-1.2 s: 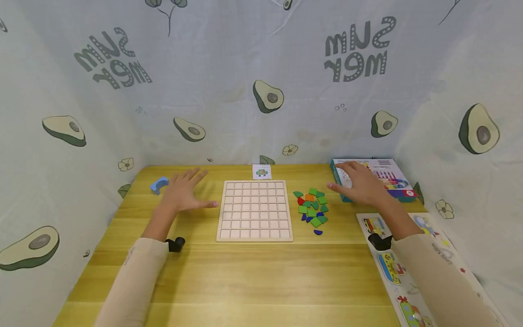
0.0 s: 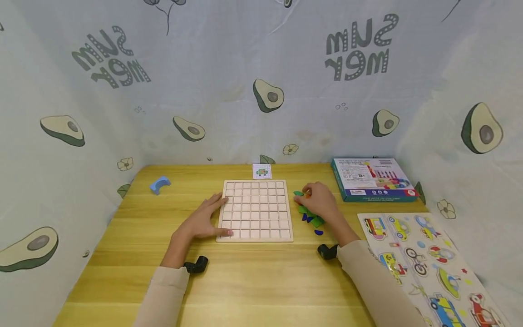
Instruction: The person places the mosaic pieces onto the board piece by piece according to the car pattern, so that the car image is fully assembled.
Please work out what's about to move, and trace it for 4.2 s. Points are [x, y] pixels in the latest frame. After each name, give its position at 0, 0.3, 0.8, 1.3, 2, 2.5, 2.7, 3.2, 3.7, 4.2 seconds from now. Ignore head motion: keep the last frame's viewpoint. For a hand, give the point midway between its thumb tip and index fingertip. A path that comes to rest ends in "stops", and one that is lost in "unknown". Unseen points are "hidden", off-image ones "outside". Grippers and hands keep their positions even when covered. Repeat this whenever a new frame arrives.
dark green quarter-circle tile: [298, 193] [297, 194] [296, 193] [279, 194] [252, 197] [245, 199] stops
right hand: [310, 196] [308, 196] [308, 195] [289, 195] [262, 199] [254, 199] [254, 200] [258, 199] [283, 196] [314, 194]

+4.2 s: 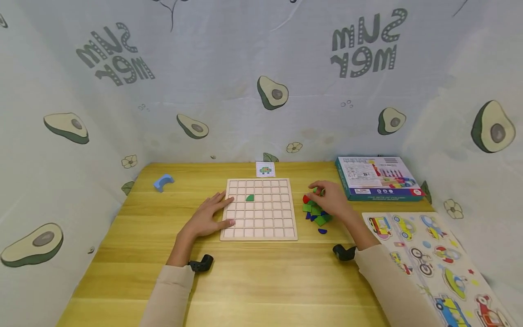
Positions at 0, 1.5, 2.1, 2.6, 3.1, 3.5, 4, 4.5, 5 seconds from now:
light green square tile: hidden [316, 190] [314, 188] [304, 190] [284, 193] [270, 195] [260, 197] stops
right hand: [318, 193] [329, 191] [326, 190] [315, 192] [295, 195] [281, 197] [271, 198] [268, 198] [273, 196]

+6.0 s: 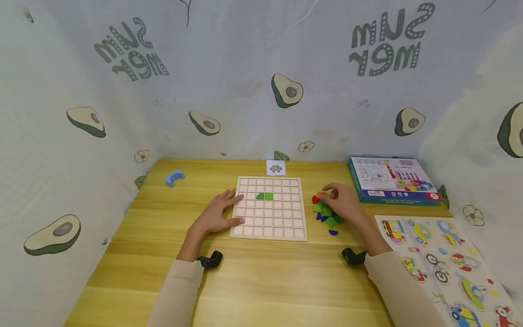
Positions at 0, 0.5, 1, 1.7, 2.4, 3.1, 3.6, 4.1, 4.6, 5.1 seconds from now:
dark green quarter-circle tile: [331, 203] [331, 203] [329, 201] [329, 201] [328, 201] [307, 196] [290, 197] [278, 195] stops
right hand: [332, 195] [340, 203] [341, 203] [339, 204] [339, 203] [316, 199] [299, 198] [288, 198] stops

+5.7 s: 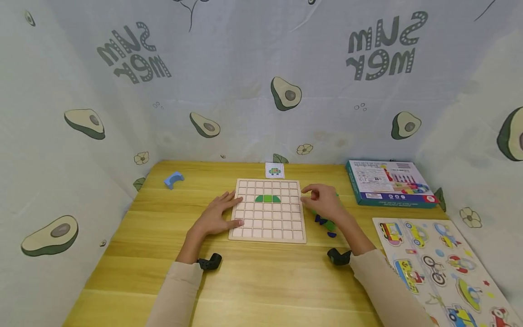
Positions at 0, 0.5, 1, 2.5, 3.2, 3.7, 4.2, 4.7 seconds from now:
dark green quarter-circle tile: hidden hidden [322, 205] [305, 200] [272, 202] [253, 206] [249, 206] [249, 206]
right hand: [312, 197] [331, 202] [336, 207] [318, 203] [282, 204] [264, 206] stops

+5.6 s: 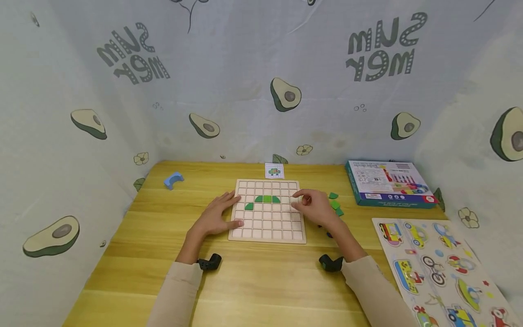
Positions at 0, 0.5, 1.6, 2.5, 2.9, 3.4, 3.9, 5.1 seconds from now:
light green square tile: hidden hidden [314, 209] [310, 205] [298, 205] [283, 204] [266, 205] [257, 207]
right hand: [302, 202] [320, 207] [327, 212] [322, 209] [310, 208] [293, 208] [276, 208] [268, 208]

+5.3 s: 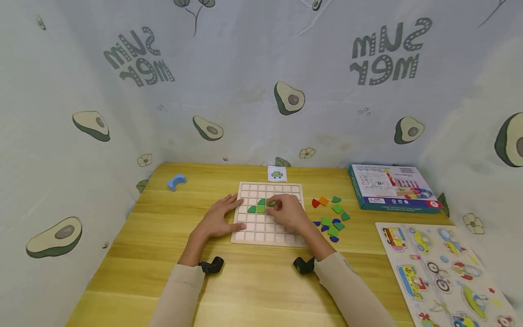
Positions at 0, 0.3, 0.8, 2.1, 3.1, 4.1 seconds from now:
orange square tile: [324, 201] [324, 201] hidden [325, 201] [314, 201] [282, 207]
right hand: [275, 208] [291, 204] [322, 202] [337, 204] [326, 204] [294, 210]

